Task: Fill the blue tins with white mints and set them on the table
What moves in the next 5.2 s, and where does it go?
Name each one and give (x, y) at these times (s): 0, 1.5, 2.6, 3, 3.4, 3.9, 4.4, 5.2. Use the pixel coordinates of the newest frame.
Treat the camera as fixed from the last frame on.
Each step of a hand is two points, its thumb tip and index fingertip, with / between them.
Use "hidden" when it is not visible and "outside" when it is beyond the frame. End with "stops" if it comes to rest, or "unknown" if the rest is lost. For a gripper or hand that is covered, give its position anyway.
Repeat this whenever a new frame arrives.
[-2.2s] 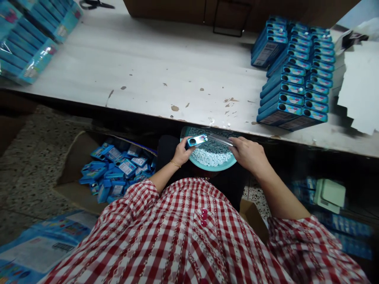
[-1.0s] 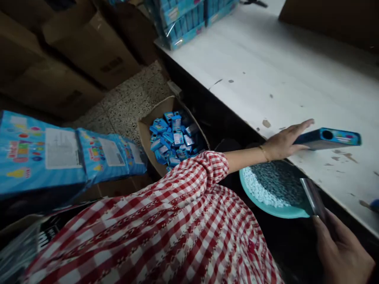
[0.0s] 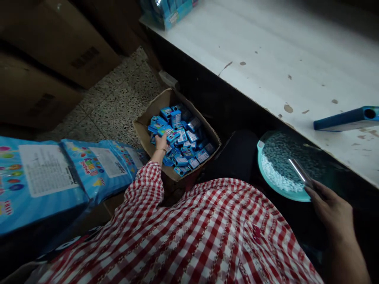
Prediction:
blue mint tin: (165, 145) (288, 153) (289, 154) (284, 147) (290, 148) (298, 164) (289, 150) (294, 161)
narrow metal scoop: (301, 174) (278, 162) (305, 175) (272, 162) (297, 168) (320, 172) (276, 168) (311, 172)
left hand: (175, 134)/(174, 136) (274, 155)/(269, 143) (275, 156)/(275, 145) (272, 150)/(268, 138) (277, 152)/(274, 140) (281, 163)/(286, 155) (275, 153)/(273, 142) (280, 161)/(285, 153)
right hand: (303, 188)/(308, 181) (283, 172)/(280, 164) (317, 190)/(313, 182) (271, 164)/(270, 157) (302, 180)/(298, 171) (334, 184)/(324, 176) (282, 173)/(278, 168) (326, 187)/(315, 177)

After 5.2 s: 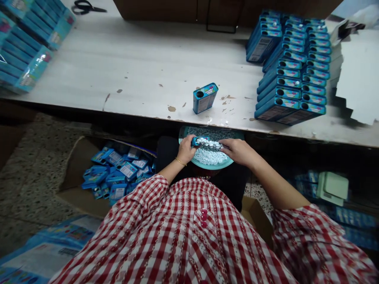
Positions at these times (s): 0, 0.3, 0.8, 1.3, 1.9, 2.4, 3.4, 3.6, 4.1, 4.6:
blue mint tin: (205, 98) (205, 98) (205, 98) (205, 98) (205, 98) (205, 98) (223, 74) (224, 69) stops
blue mint tin: (198, 143) (200, 143) (196, 143) (190, 139) (201, 144) (198, 143) (221, 87) stops
narrow metal scoop: (212, 144) (210, 144) (225, 147) (203, 148) (213, 146) (224, 141) (219, 155) (221, 149) (218, 148) (215, 150)
left hand: (198, 146)/(197, 138) (197, 147)/(197, 139) (195, 146)/(192, 138) (191, 144)/(186, 136) (199, 148)/(199, 140) (197, 145)/(194, 138) (222, 95)/(212, 73) (181, 102)/(164, 87) unknown
right hand: (222, 150)/(218, 145) (217, 148)/(217, 147) (230, 151)/(228, 147) (206, 151)/(204, 147) (221, 150)/(219, 147) (234, 150)/(231, 142) (227, 162)/(222, 156) (226, 160)/(225, 154) (221, 157)/(223, 150) (218, 158)/(220, 152)

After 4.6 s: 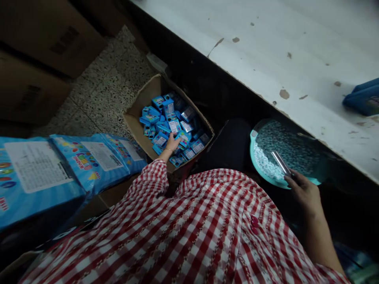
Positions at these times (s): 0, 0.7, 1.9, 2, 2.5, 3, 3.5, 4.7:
blue mint tin: (182, 140) (237, 170) (281, 150) (281, 152) (275, 142) (270, 133) (281, 146) (271, 136)
narrow metal scoop: (282, 165) (291, 167) (305, 163) (306, 163) (295, 167) (271, 151) (307, 160) (265, 153)
left hand: (182, 139)/(179, 134) (235, 174)/(244, 160) (274, 153)/(283, 145) (273, 153)/(282, 145) (270, 145)/(273, 135) (267, 139)/(265, 127) (274, 149)/(282, 141) (267, 140)/(268, 130)
right hand: (285, 176)/(285, 170) (297, 176)/(292, 169) (316, 173)/(311, 162) (315, 171)/(310, 161) (302, 177)/(299, 170) (274, 160)/(272, 152) (317, 172)/(309, 162) (264, 157)/(262, 152)

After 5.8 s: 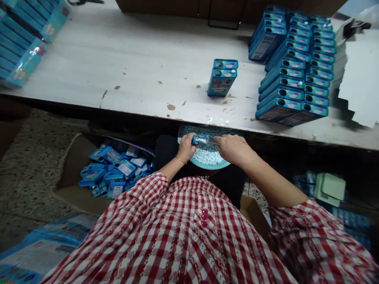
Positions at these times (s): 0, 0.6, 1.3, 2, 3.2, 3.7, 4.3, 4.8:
blue mint tin: (200, 140) (187, 138) (199, 142) (208, 118) (220, 91) stops
blue mint tin: hidden hidden hidden hidden hidden (142, 180) (160, 175) (169, 171)
narrow metal scoop: (210, 141) (210, 143) (210, 144) (234, 146) (212, 151) (212, 156) (230, 139) (214, 144)
left hand: (196, 144)/(198, 136) (187, 142)/(183, 134) (194, 146)/(196, 138) (207, 124)/(203, 112) (151, 179)/(145, 175) (147, 181)/(143, 177) (159, 175)/(162, 161) (167, 174)/(168, 165)

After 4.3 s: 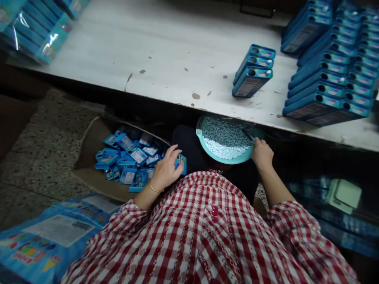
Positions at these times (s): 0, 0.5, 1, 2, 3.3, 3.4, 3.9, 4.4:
blue mint tin: (181, 164) (190, 160) (193, 140) (224, 135) (219, 135) (219, 135) (214, 132) (205, 129)
narrow metal scoop: (249, 136) (231, 139) (224, 142) (236, 134) (235, 137) (234, 137) (238, 140) (221, 139)
left hand: (180, 164)/(183, 150) (188, 163)/(189, 154) (196, 143)/(190, 134) (221, 139)/(223, 131) (217, 138)/(219, 131) (216, 139)/(219, 132) (213, 136)/(212, 128) (207, 132)/(203, 124)
right hand: (255, 145)/(255, 139) (236, 143)/(232, 142) (224, 146)/(220, 142) (243, 139)/(239, 134) (244, 142)/(238, 135) (242, 142)/(238, 133) (247, 146)/(244, 142) (227, 145)/(224, 141)

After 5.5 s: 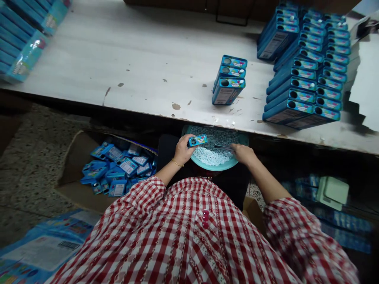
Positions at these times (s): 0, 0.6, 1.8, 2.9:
blue mint tin: (197, 141) (190, 138) (196, 142) (216, 119)
narrow metal scoop: (224, 147) (212, 143) (216, 153) (253, 143)
left hand: (197, 144)/(196, 137) (192, 142)/(188, 134) (197, 146)/(194, 137) (221, 125)/(219, 112)
right hand: (232, 151)/(230, 148) (219, 150)/(214, 145) (222, 156)/(220, 152) (263, 157)/(258, 145)

